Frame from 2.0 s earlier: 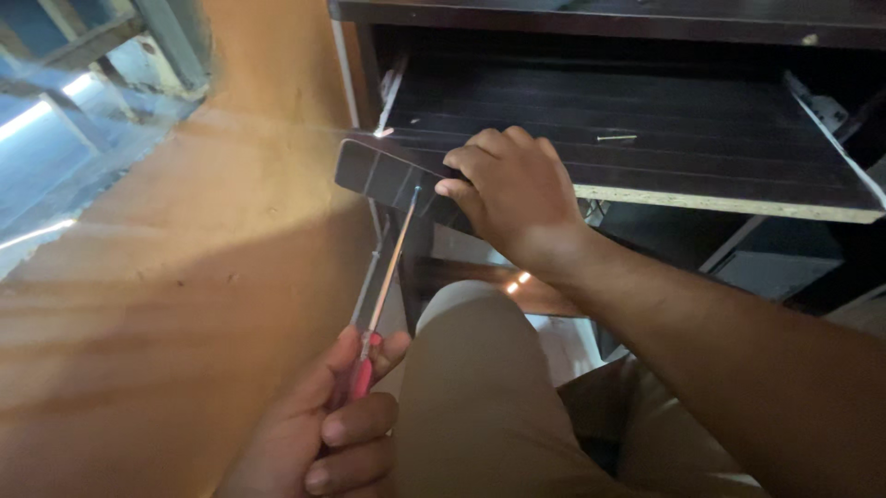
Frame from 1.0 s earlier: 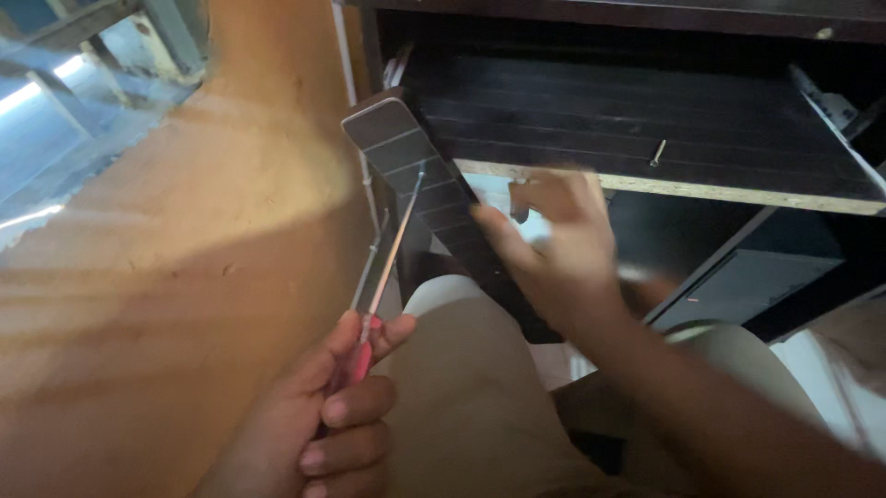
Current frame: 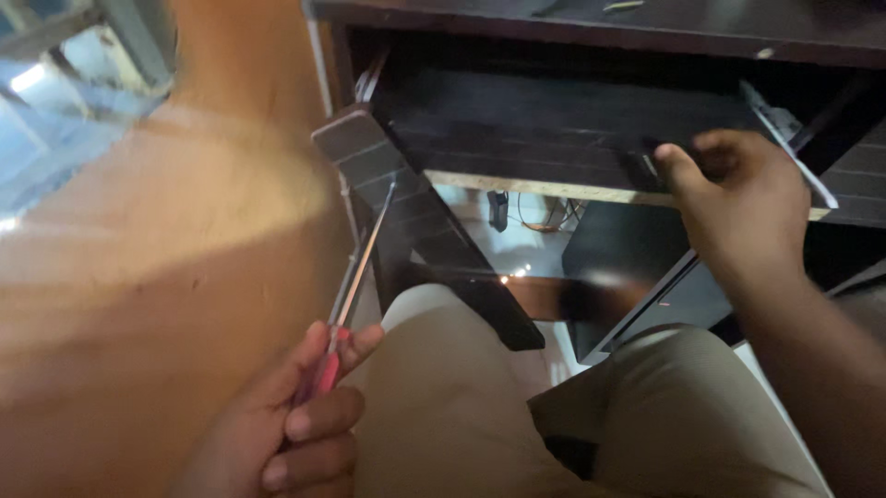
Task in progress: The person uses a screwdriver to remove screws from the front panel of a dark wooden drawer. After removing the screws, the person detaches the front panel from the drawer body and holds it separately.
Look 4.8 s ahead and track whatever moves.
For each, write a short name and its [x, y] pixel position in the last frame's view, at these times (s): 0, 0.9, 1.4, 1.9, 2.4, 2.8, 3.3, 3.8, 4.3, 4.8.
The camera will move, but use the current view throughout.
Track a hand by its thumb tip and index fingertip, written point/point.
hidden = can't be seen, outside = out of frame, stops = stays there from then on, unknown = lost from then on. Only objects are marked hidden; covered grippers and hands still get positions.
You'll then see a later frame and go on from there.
pink-handled screwdriver: [342, 321] [330, 322] [344, 312] [350, 329] [353, 330] [358, 335] [355, 335] [361, 328] [358, 330] [353, 327]
dark striped drawer front panel: [436, 235] [436, 235] [436, 235] [431, 235] [437, 241] [438, 239] [452, 239] [470, 237] [486, 242] [437, 234]
long metal screw: [651, 166] [610, 146] hidden hidden hidden hidden hidden hidden hidden hidden
left hand: [312, 337]/[370, 338] [301, 337]/[360, 339] [326, 343]/[361, 352] [339, 333]/[372, 369] [379, 345]/[370, 372] [336, 340]/[377, 375] [368, 340]/[378, 360] [349, 337]/[367, 366] [348, 337]/[367, 372] [339, 337]/[356, 365]
right hand: [659, 150]/[703, 145] [623, 139]/[623, 120] [557, 107]/[560, 86] [426, 249]/[447, 213] [424, 237]/[427, 221] [433, 233]/[432, 212] [441, 232]/[454, 207] [453, 272]/[472, 205] [520, 283]/[533, 264] [555, 317]/[564, 294]

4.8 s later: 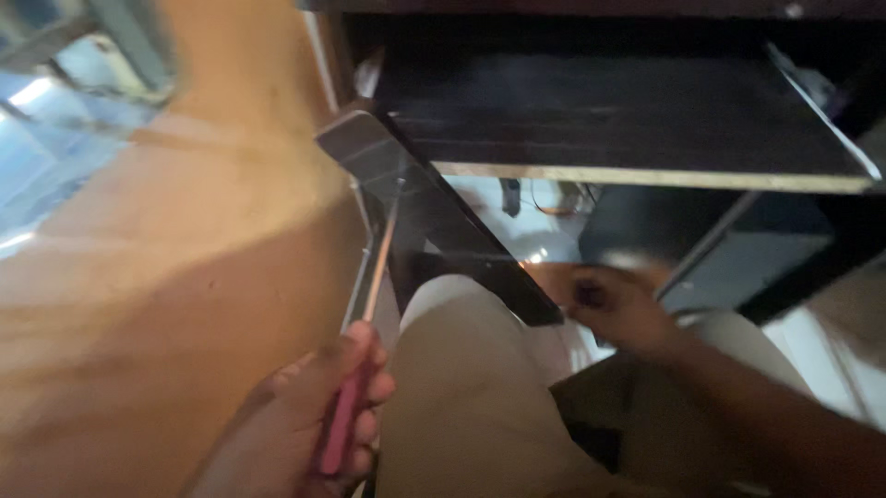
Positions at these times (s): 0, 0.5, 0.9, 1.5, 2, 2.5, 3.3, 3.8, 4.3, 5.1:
pink-handled screwdriver: [365, 325] [372, 323] [372, 322] [360, 332] [345, 343] [355, 335] [363, 334] stops
dark striped drawer front panel: [450, 228] [435, 229] [501, 226] [553, 224] [565, 221] [565, 220] [552, 214] [574, 202] [573, 211] [559, 213]
left hand: [352, 336]/[369, 365] [361, 335]/[378, 376] [356, 335]/[377, 369] [347, 341]/[369, 373] [327, 336]/[370, 368] [348, 337]/[373, 371] [349, 330]/[384, 372] [359, 338]/[368, 357] [335, 317]/[387, 365] [363, 330]/[366, 359]
right hand: [571, 310]/[580, 286] [499, 278]/[509, 259] [595, 258]/[606, 242] [629, 239]/[653, 234] [625, 249]/[660, 229] [631, 255]/[678, 195] [835, 230]/[811, 258] outside/[849, 231] [853, 204]/[796, 230] [848, 223]/[798, 255]

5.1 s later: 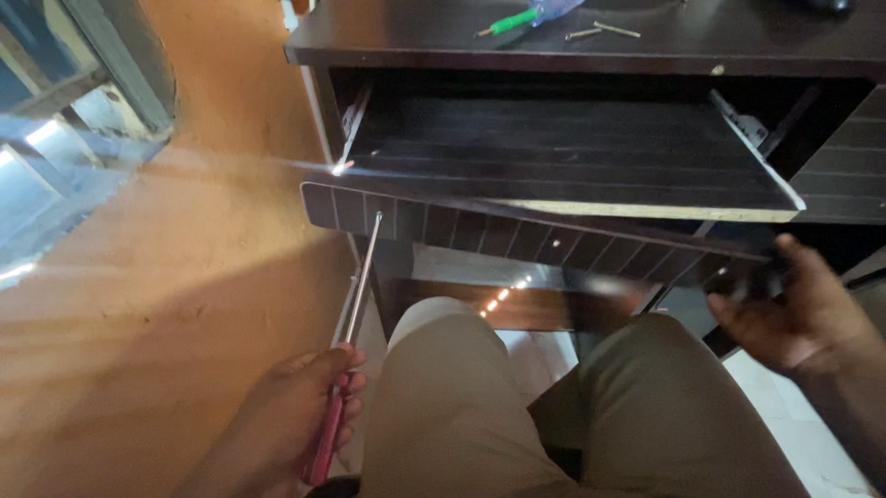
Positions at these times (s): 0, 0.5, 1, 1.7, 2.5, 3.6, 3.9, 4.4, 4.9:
pink-handled screwdriver: [347, 346] [342, 332] [357, 355] [353, 368] [369, 365] [373, 365] [364, 365] [363, 369] [358, 362]
left hand: [351, 348]/[353, 375] [335, 341]/[346, 360] [366, 311]/[378, 350] [388, 214]/[383, 237] [387, 225]/[394, 249] [416, 228]/[404, 251] [395, 219]/[389, 240] [383, 192]/[395, 247] [371, 173]/[380, 221]
right hand: [790, 242]/[755, 272] [766, 271]/[736, 290] [538, 322]/[492, 341] [333, 376]/[332, 394] [371, 386]/[337, 404] [329, 392]/[349, 421] [353, 396]/[348, 415] [320, 392]/[338, 400] [317, 396]/[322, 437]

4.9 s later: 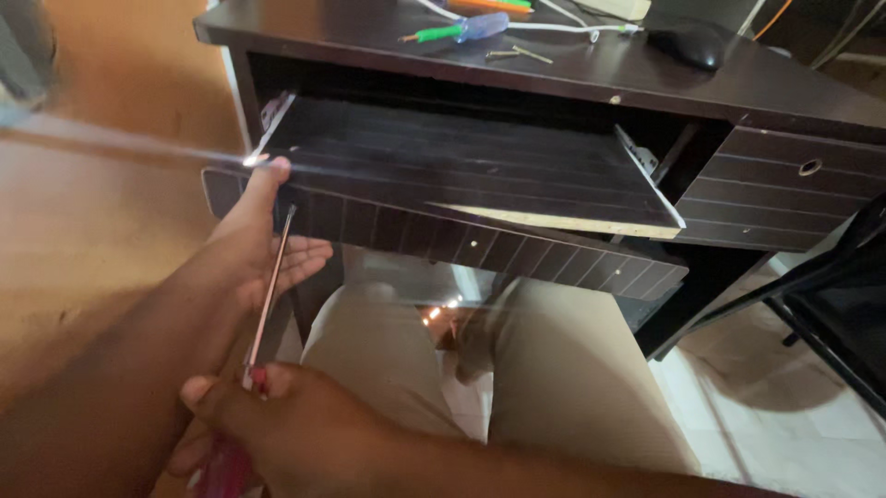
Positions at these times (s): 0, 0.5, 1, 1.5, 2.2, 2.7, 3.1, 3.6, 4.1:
pink-handled screwdriver: [253, 357] [254, 351] [268, 350] [268, 341] [284, 343] [260, 352] [248, 351] [268, 342] [285, 339]
left hand: [280, 164]/[292, 216] [272, 161]/[283, 213] [276, 158]/[289, 208] [274, 153]/[288, 206] [296, 212]/[295, 228] [292, 198]/[294, 218] [286, 195]/[296, 209] [291, 202]/[288, 210] [288, 194]/[292, 215]
right hand: [201, 393]/[206, 439] [237, 396]/[222, 403] [246, 390]/[237, 402] [228, 387]/[225, 398] [239, 373]/[263, 402] [219, 405]/[248, 400] [233, 406]/[219, 403] [256, 365]/[238, 391] [220, 400]/[263, 417]

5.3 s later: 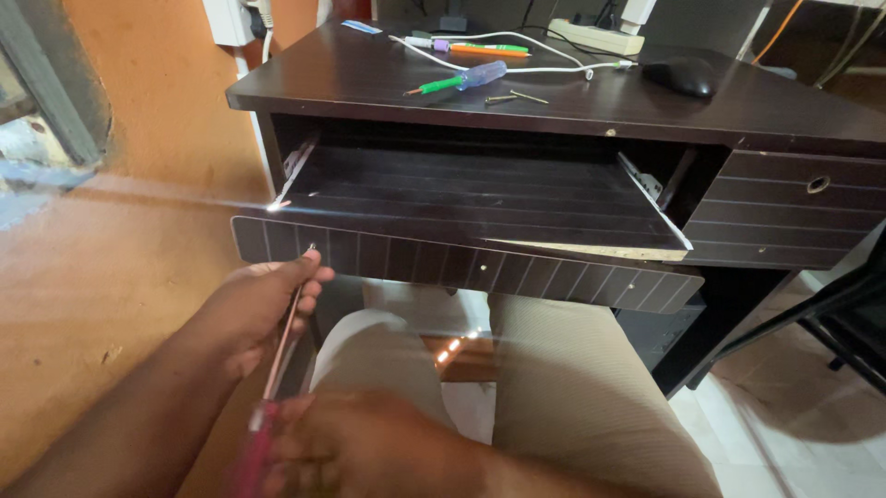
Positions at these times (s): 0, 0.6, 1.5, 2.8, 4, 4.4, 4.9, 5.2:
pink-handled screwdriver: [274, 379] [283, 382] [300, 381] [315, 376] [277, 381] [282, 366] [288, 379] [300, 360]
left hand: [314, 256]/[327, 278] [324, 254]/[314, 276] [318, 242]/[327, 262] [310, 246]/[313, 257] [268, 478]/[263, 466] [296, 474]/[296, 462] [211, 336]/[230, 368] [306, 243]/[333, 258]
right hand: [307, 408]/[276, 424] [228, 410]/[270, 445] [268, 432]/[260, 451] [289, 399]/[286, 414] [281, 372]/[269, 377] [265, 377]/[266, 379] [257, 394]/[264, 403] [281, 359]/[272, 384]

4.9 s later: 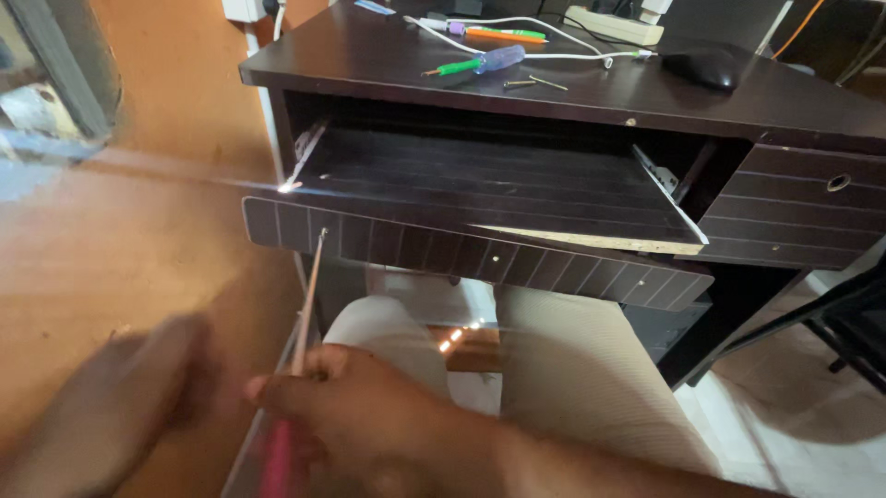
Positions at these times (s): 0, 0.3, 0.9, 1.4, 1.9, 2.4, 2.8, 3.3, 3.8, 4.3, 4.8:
pink-handled screwdriver: [296, 367] [308, 347] [290, 372] [292, 370] [290, 373] [283, 373] [294, 373] [307, 366] [307, 373] [302, 368] [289, 376]
left hand: [217, 321]/[236, 354] [314, 230]/[341, 246] [311, 251]/[324, 263] [324, 238]/[328, 254] [316, 237]/[340, 246] [315, 237]/[330, 251] [319, 240]/[328, 252] stops
right hand: [266, 380]/[272, 390] [289, 346]/[280, 371] [276, 426]/[266, 405] [237, 445]/[251, 437] [223, 446]/[247, 463] [234, 451]/[256, 453] [263, 415]/[251, 454] [259, 440]/[273, 462] [261, 438]/[270, 466] [253, 433]/[279, 452] [249, 439]/[258, 445]

